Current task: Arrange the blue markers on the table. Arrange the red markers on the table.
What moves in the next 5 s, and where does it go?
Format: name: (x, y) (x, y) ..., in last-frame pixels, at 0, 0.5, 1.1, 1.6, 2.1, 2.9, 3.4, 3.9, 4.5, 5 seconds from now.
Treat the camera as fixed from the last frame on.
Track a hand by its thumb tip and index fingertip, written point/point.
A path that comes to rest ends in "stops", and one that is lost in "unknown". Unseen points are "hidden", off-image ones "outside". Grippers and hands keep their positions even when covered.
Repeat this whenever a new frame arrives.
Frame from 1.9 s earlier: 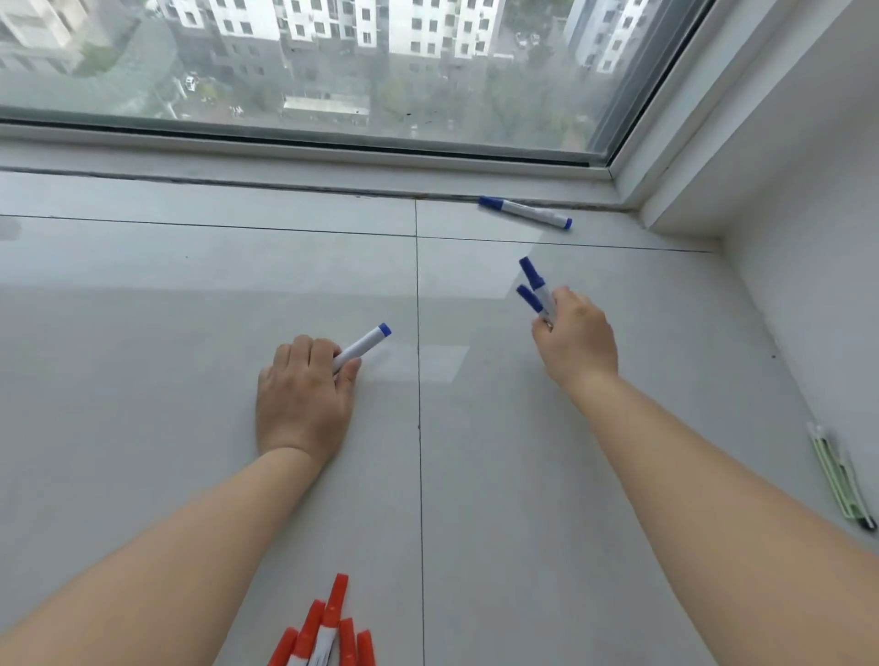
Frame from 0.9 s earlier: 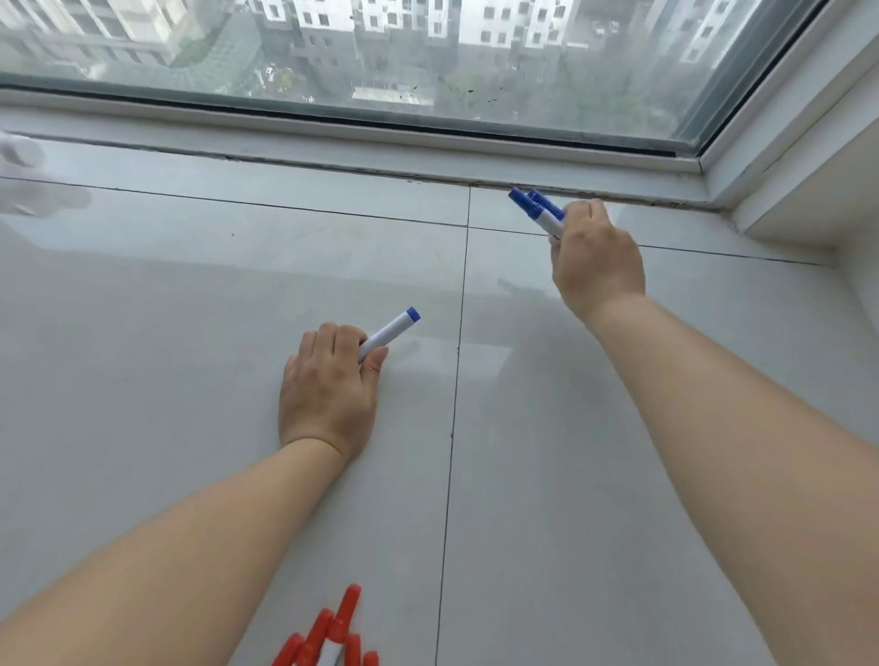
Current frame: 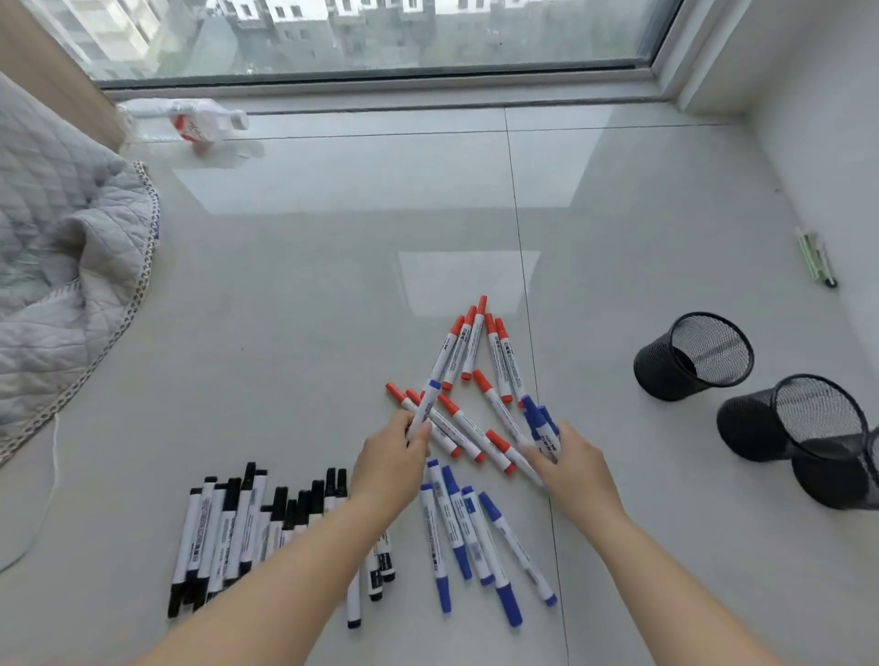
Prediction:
blue-capped marker: (423, 411) (408, 523) (421, 534) (423, 539) (414, 551) stops
bunch of blue-capped markers: (545, 433) (507, 529) (491, 528) (495, 538) (501, 557) stops
pair of blue-capped markers: (446, 519) (446, 519) (441, 532) (439, 541) (431, 542) stops
bunch of red-capped markers: (442, 426) (442, 426) (442, 426) (442, 426) (449, 432) (411, 411) (391, 390) (458, 424) (469, 388) (594, 500)
bunch of red-capped markers: (505, 428) (505, 428) (505, 428) (505, 428) (512, 433) (509, 420) (496, 407) (557, 402) (580, 391) (686, 504)
left hand: (427, 416)/(429, 437) (416, 509)/(403, 518) (435, 524)/(414, 471) (436, 533)/(417, 473) (425, 427)/(432, 403) (416, 424)/(395, 428) (398, 392)/(393, 397) (463, 442)/(461, 419) (483, 398)/(475, 393) (637, 519)/(624, 509)
right hand: (521, 438)/(538, 449) (493, 520)/(512, 532) (478, 538)/(507, 494) (476, 545)/(520, 505) (508, 455)/(524, 429) (515, 434)/(523, 414) (505, 411)/(507, 403) (559, 403)/(555, 403) (575, 388)/(575, 410) (693, 513)/(703, 534)

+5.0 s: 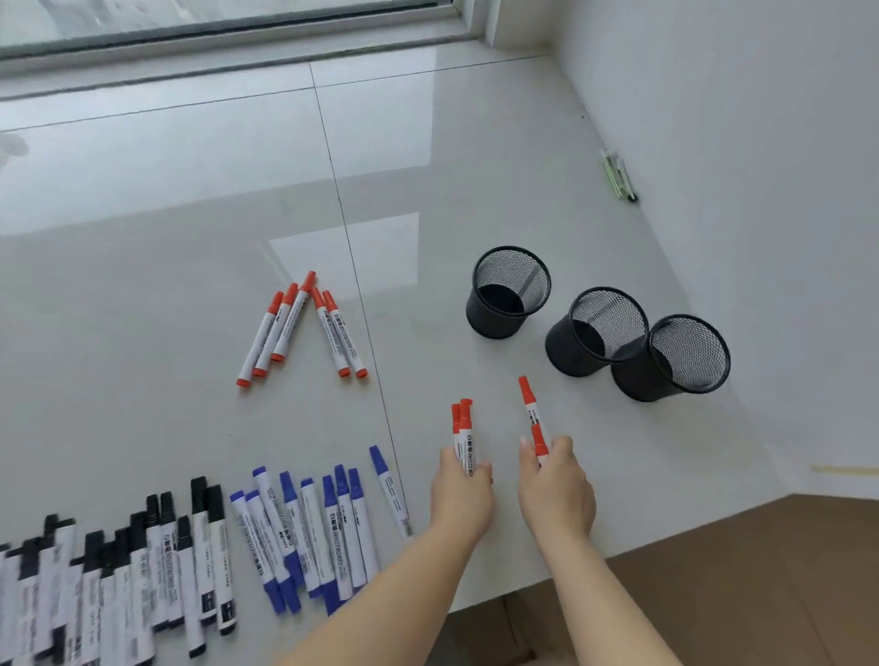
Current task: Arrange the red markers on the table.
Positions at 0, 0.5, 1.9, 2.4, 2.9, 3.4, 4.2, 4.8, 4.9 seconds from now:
bunch of red-capped markers: (464, 446) (483, 459) (477, 469) (492, 453) stops
bunch of red-capped markers: (536, 428) (519, 443) (497, 431) (519, 444) stops
bunch of red-capped markers: (276, 330) (276, 330) (276, 330) (288, 322) (294, 313) (343, 332) (432, 451) (457, 460) (458, 459)
pair of red-capped markers: (339, 334) (339, 334) (339, 334) (340, 332) (351, 329) (441, 364) (570, 432) (541, 434) (533, 427)
left hand: (481, 456)/(472, 450) (497, 467)/(471, 459) (428, 441)/(434, 433) (262, 338)/(244, 335) (282, 318)/(269, 320) (339, 341)/(326, 356) (446, 451)/(440, 467) (477, 464)/(441, 442) (479, 465)/(439, 436)
right hand: (530, 436)/(543, 453) (519, 469)/(540, 445) (468, 424)/(481, 399) (345, 334)/(362, 316) (351, 337)/(373, 333) (427, 378)/(423, 361) (570, 441)/(578, 450) (538, 449)/(550, 419) (529, 455)/(546, 416)

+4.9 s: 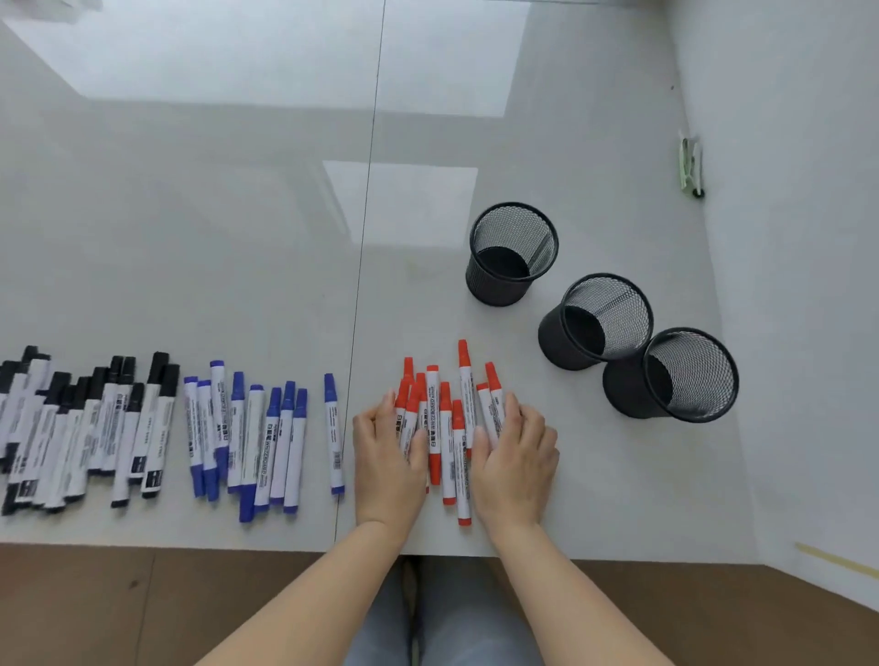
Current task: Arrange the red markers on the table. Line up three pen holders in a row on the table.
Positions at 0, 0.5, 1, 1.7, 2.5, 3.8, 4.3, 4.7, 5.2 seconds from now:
black mesh pen holder: (510, 253) (510, 253) (510, 253) (510, 253) (505, 266) (254, 284) (247, 280) stops
black mesh pen holder: (595, 321) (595, 321) (595, 321) (595, 321) (586, 307) (352, 275) stops
bunch of red-capped markers: (408, 415) (401, 403) (405, 407) (399, 438) stops
pair of red-capped markers: (493, 406) (485, 392) (487, 400) (501, 425) stops
left hand: (421, 425)/(392, 385) (423, 430)/(402, 377) (437, 433)/(421, 378) (444, 416)/(414, 352) (512, 296)/(471, 223) (285, 306)/(228, 260) (265, 306)/(203, 271) (343, 380)/(343, 342) (386, 386)/(391, 352)
right hand: (479, 433)/(509, 400) (465, 432)/(482, 387) (462, 433)/(481, 390) (530, 427)/(575, 390) (538, 314)/(623, 302) (326, 302)/(377, 262) (346, 312)/(402, 256) (532, 369)/(566, 331) (630, 380)/(738, 365)

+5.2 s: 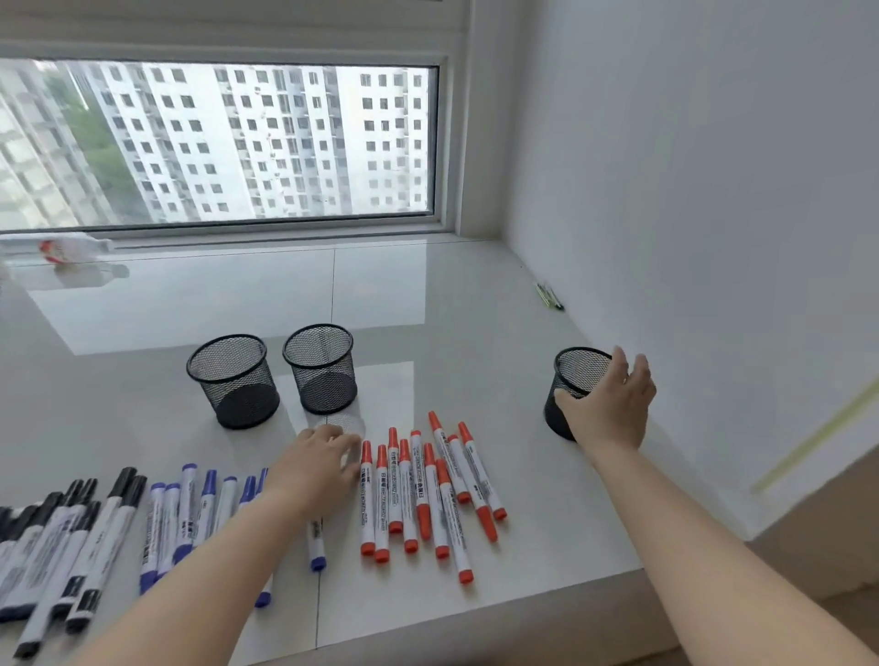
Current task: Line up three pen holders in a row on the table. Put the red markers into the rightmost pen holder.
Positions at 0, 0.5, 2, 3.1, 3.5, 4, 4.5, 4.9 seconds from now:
black mesh pen holder: (580, 389) (498, 374) (417, 365) stops
bunch of red-capped markers: (376, 499) (376, 499) (378, 492) (369, 412) (378, 284) (366, 290) (384, 334) (396, 345)
pair of red-capped markers: (478, 478) (478, 478) (469, 456) (507, 413) (486, 281) (440, 322) (438, 325) (414, 339)
left hand: (362, 454)/(362, 431) (365, 451)/(364, 428) (384, 469)/(355, 455) (377, 414)/(376, 416) (395, 273)/(403, 299) (382, 274)/(392, 295) (402, 322)/(398, 330) (399, 402)/(374, 381)
right hand: (559, 389)/(619, 351) (478, 369)/(533, 327) (456, 450)/(480, 434) (493, 408)/(490, 410) (475, 255)/(473, 277) (419, 315)/(417, 331) (419, 319)/(421, 317) (458, 414)/(453, 409)

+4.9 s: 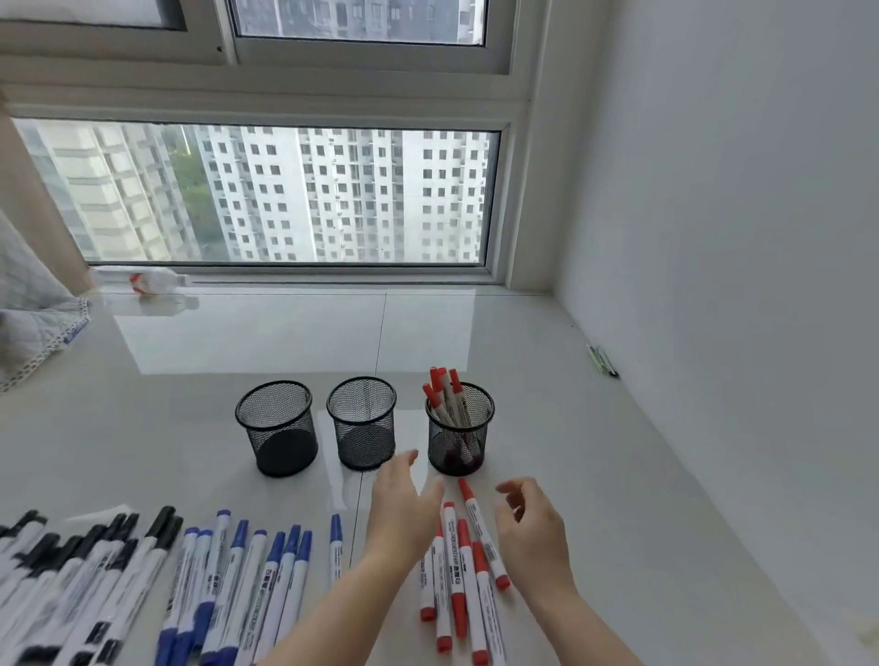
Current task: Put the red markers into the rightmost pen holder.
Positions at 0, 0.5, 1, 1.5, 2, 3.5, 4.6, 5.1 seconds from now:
bunch of red-capped markers: (442, 577) (440, 561) (427, 544) (410, 514) (420, 525) (398, 491) (433, 406) (449, 421)
bunch of red-capped markers: (481, 563) (483, 558) (490, 539) (492, 527) (482, 523) (494, 389) (491, 425) (504, 437)
left hand: (437, 471)/(412, 442) (457, 534)/(416, 495) (448, 539)/(394, 505) (413, 546)/(393, 518) (417, 540)/(402, 545) (409, 474)/(410, 483) (450, 391)/(453, 402) (466, 417)/(468, 429)
right hand: (499, 493)/(495, 486) (484, 578)/(485, 558) (462, 541)/(500, 508) (471, 531)/(505, 511) (480, 530)/(492, 524) (459, 390)/(472, 412) (484, 420)/(485, 393) (495, 435)/(501, 406)

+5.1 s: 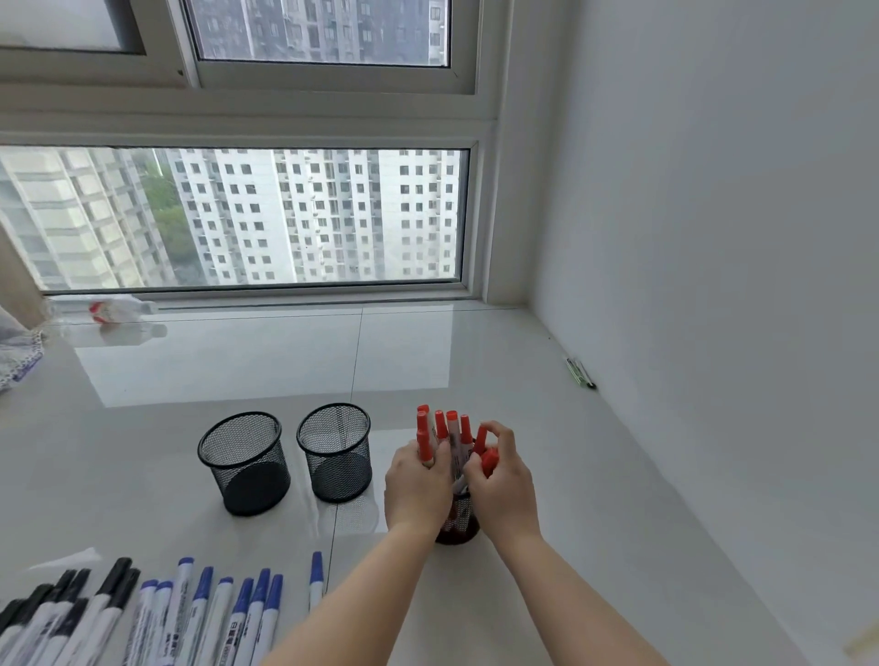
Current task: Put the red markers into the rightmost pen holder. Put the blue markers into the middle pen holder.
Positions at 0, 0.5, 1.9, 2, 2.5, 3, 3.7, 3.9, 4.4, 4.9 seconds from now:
black mesh pen holder: (336, 452) (336, 452) (336, 452) (336, 452) (336, 452) (336, 452) (336, 452) (336, 452) (331, 450) (348, 506)
bunch of blue-capped markers: (257, 615) (257, 615) (257, 615) (257, 615) (257, 615) (276, 628) (321, 557) (317, 475) (335, 400) (347, 465)
pair of blue-capped markers: (168, 615) (168, 615) (168, 615) (168, 615) (170, 606) (180, 599) (137, 602) (134, 600) (139, 594) (105, 566)
bunch of red-capped markers: (427, 442) (444, 445) (449, 466) stops
bunch of red-capped markers: (485, 456) (494, 458) (492, 473) stops
pair of red-capped markers: (459, 434) (473, 437) (478, 444) stops
left hand: (443, 439)/(446, 450) (462, 450)/(445, 395) (358, 544)/(367, 523) (308, 569)/(321, 558) (181, 605)/(165, 581) (202, 597)/(166, 556) (151, 595)/(150, 606) (148, 594)/(149, 608) (153, 594)/(147, 600) (131, 549)/(137, 565)
right hand: (473, 455)/(478, 425) (483, 455)/(492, 418) (416, 542)/(409, 513) (384, 575)/(376, 546) (271, 615)/(310, 569) (272, 601)/(311, 577) (319, 557)/(339, 576) (312, 457)/(320, 501) (326, 385)/(318, 413) (353, 464)/(354, 504)

